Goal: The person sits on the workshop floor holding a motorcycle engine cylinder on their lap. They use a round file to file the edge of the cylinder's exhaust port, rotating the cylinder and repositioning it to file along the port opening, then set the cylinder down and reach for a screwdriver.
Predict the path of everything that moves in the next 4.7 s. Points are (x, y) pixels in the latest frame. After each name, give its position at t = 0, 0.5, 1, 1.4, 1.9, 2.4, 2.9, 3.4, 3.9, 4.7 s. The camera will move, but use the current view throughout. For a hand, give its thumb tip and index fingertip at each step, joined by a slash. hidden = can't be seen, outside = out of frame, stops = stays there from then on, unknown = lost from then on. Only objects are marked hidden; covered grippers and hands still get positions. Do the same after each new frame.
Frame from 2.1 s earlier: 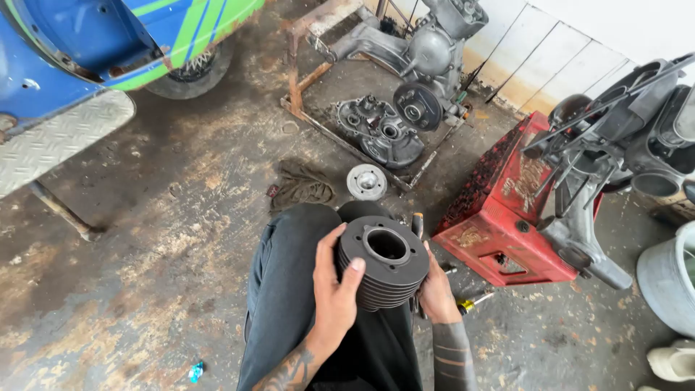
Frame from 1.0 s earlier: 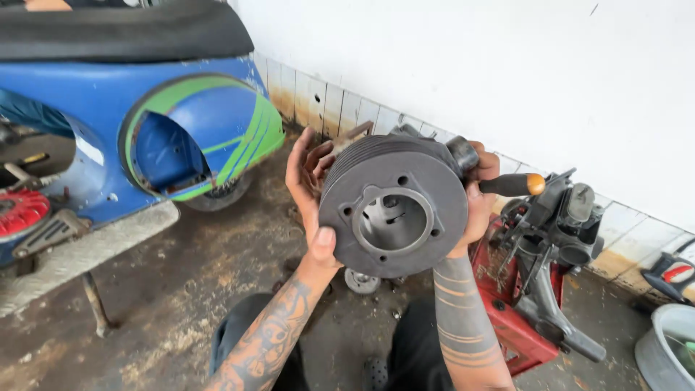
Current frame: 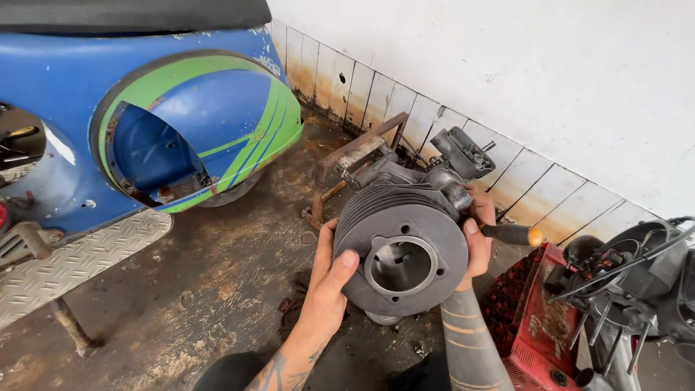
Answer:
dark grey finned engine cylinder: (401, 248) (386, 251) (402, 261) (418, 271) (416, 268) (411, 267) stops
thin-shafted tool with black and orange handle: (504, 234) (490, 257) (516, 283) (540, 293) (531, 274) (525, 269) (522, 292) (528, 300) (526, 311) (526, 279)
left hand: (349, 254)/(351, 220) (324, 248)/(346, 222) (341, 257)/(358, 227) (356, 262)/(376, 235) (351, 257)/(373, 240) (342, 248)/(372, 240) (329, 242)/(360, 241) (328, 239)/(358, 241) (326, 234)/(363, 232) (338, 231)/(368, 235)
right hand: (470, 230)/(459, 198) (450, 245)/(440, 215) (475, 261)/(467, 229) (494, 269)/(485, 234) (489, 253)/(479, 222) (483, 249)/(470, 220) (475, 255)/(470, 235) (479, 260)/(474, 240) (476, 262)/(476, 238) (475, 242)/(470, 224)

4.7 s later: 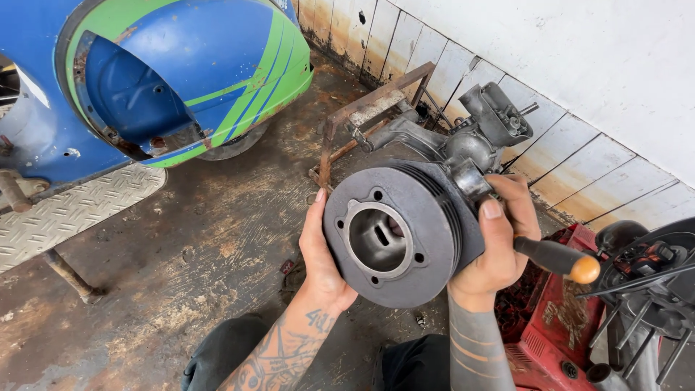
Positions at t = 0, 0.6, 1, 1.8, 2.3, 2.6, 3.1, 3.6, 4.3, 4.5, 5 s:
dark grey finned engine cylinder: (400, 232) (391, 228) (394, 224) (386, 234) (390, 237) (386, 237) (397, 259) (385, 369) (383, 351) (391, 340) (390, 340)
thin-shafted tool with black and orange handle: (546, 254) (525, 212) (501, 192) (534, 247) (525, 264) (512, 281) (553, 231) (493, 298) (469, 294) (483, 296) (472, 289)
left hand: (320, 187)/(358, 191) (301, 210)/(344, 188) (327, 236)/(332, 203) (291, 208)/(338, 196) (310, 206)/(348, 197) (315, 207)/(352, 197) (305, 228)/(354, 213) (312, 389)/(353, 354) (343, 378)/(310, 344) (364, 378)/(341, 334) (360, 382)/(337, 358)
right hand: (486, 206)/(482, 182) (479, 189)/(455, 168) (472, 184)/(453, 161) (475, 208)/(458, 177) (466, 217)/(454, 184) (454, 223)/(447, 190) (494, 202)/(472, 188) (440, 295)/(418, 285) (432, 291)/(408, 287) (442, 293)/(421, 285) (436, 287)/(416, 284)

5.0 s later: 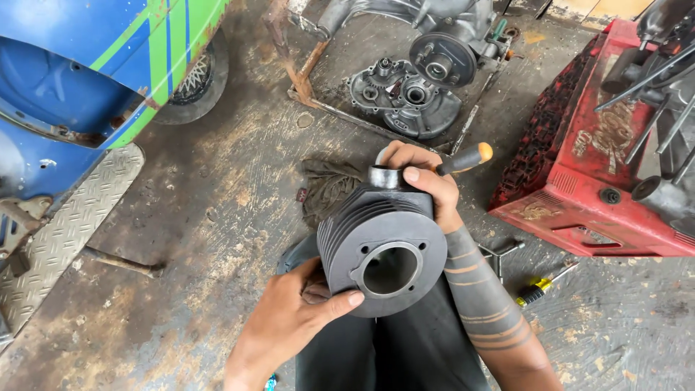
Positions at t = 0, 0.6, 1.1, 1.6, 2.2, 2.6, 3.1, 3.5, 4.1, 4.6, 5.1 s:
dark grey finned engine cylinder: (382, 250) (370, 249) (381, 253) (380, 251) (369, 257) (368, 256) (368, 257) (367, 252) (365, 251) (368, 253) (360, 247)
thin-shafted tool with black and orange handle: (458, 162) (428, 160) (634, 178) (620, 254) (413, 257) (429, 257) (439, 275) (480, 296) (539, 293) (432, 254) (500, 302)
left hand: (359, 300)/(340, 283) (349, 233)/(331, 179) (361, 219)/(369, 197) (362, 215)/(369, 195) (346, 206)/(364, 188) (342, 207)/(361, 188) (345, 207)/(361, 187) (348, 213)/(356, 195) (347, 210)/(353, 193) (340, 205)/(358, 187) (340, 208)/(346, 188)
right hand: (413, 176)/(396, 182) (393, 178)/(371, 180) (612, 193)/(618, 155) (583, 269)/(597, 224) (402, 256)/(387, 241) (420, 270)/(423, 243) (430, 290)/(430, 265) (460, 313)/(486, 277) (529, 307)/(567, 267) (413, 267)/(427, 240) (474, 307)/(515, 282)

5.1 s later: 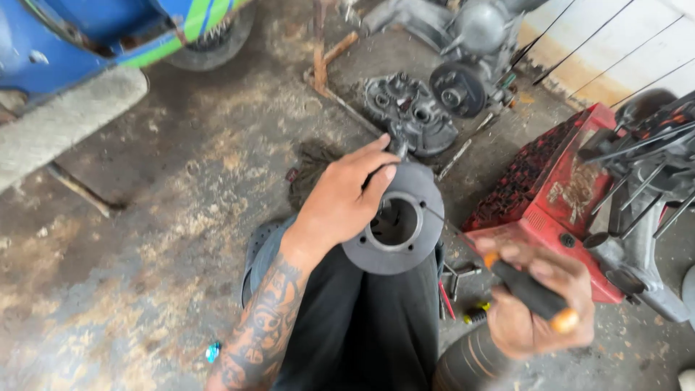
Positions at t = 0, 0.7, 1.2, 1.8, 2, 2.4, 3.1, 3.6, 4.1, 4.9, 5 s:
dark grey finned engine cylinder: (393, 217) (398, 210) (400, 206) (395, 209) (392, 214) (397, 214) (399, 213) (399, 214) (399, 216) (417, 225) (416, 225)
thin-shafted tool with black and orange handle: (521, 286) (537, 236) (442, 187) (484, 206) (469, 206) (686, 315) (466, 276) (467, 276) (465, 278) (434, 310) (441, 327)
left hand: (389, 175)/(396, 161) (395, 165)/(402, 156) (397, 160)/(401, 151) (390, 157)/(396, 153) (389, 159)/(396, 153) (391, 168)/(396, 158) (392, 169)/(397, 158) (392, 169)/(398, 158) (393, 171)/(398, 161) (412, 231)/(418, 207) (411, 228)/(419, 204)
right hand: (497, 287)/(538, 272) (525, 241)/(567, 215) (426, 200)/(441, 179) (462, 206)/(488, 190) (441, 208)/(456, 198) (655, 302)/(694, 285) (439, 284)/(463, 260) (439, 278)/(461, 260) (439, 283)/(465, 263) (421, 299)/(424, 297) (424, 315)/(434, 312)

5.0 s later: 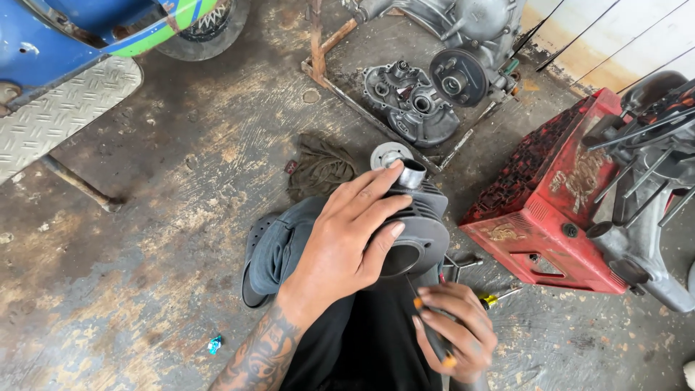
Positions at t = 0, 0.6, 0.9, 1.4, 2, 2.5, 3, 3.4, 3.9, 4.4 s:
dark grey finned engine cylinder: (404, 226) (398, 243) (400, 244) (399, 243) (404, 243) (408, 242) (405, 240) (401, 241) (403, 248) (420, 248)
thin-shafted tool with black and orange handle: (431, 328) (460, 367) (460, 366) (430, 325) (439, 337) (436, 331) (454, 331) (610, 365) outside outside
left hand: (398, 229)/(407, 204) (394, 226)/(401, 200) (396, 226)/(402, 201) (395, 226)/(402, 201) (399, 227)/(405, 202) (399, 223)/(405, 198) (398, 219)/(403, 193) (392, 212)/(402, 190) (389, 226)/(407, 204) (401, 231)/(417, 211)
right hand: (414, 316)/(424, 313) (434, 349)/(455, 343) (437, 351)/(458, 347) (409, 312)/(418, 302) (419, 324)/(425, 312) (417, 320)/(425, 307) (430, 324)/(446, 312) (599, 374)/(623, 347) outside (374, 372)/(368, 365)

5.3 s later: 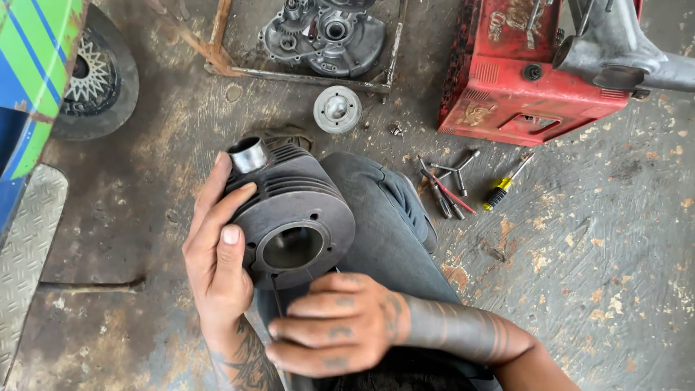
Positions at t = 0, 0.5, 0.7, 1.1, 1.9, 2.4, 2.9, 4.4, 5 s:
dark grey finned engine cylinder: (291, 220) (289, 220) (287, 220) (289, 216) (284, 222) (283, 237) (270, 249) (264, 259) (262, 242)
thin-shafted tool with black and orange handle: (286, 353) (282, 342) (283, 340) (281, 304) (278, 328) (327, 385) (310, 345) (307, 309) (502, 101)
left hand: (239, 227)/(255, 192) (237, 226)/(253, 192) (236, 228)/(252, 192) (239, 227)/(254, 193) (232, 231)/(249, 195) (236, 228)/(252, 193) (233, 234)/(245, 202) (178, 249)/(245, 200) (232, 266)/(242, 184)
right hand: (281, 344)/(271, 348) (279, 327)/(269, 334) (281, 322)/(269, 327) (275, 286)/(270, 284) (276, 304)/(262, 307) (307, 365)/(298, 362) (292, 335)/(285, 327) (280, 315)/(280, 292) (508, 97)/(495, 97)

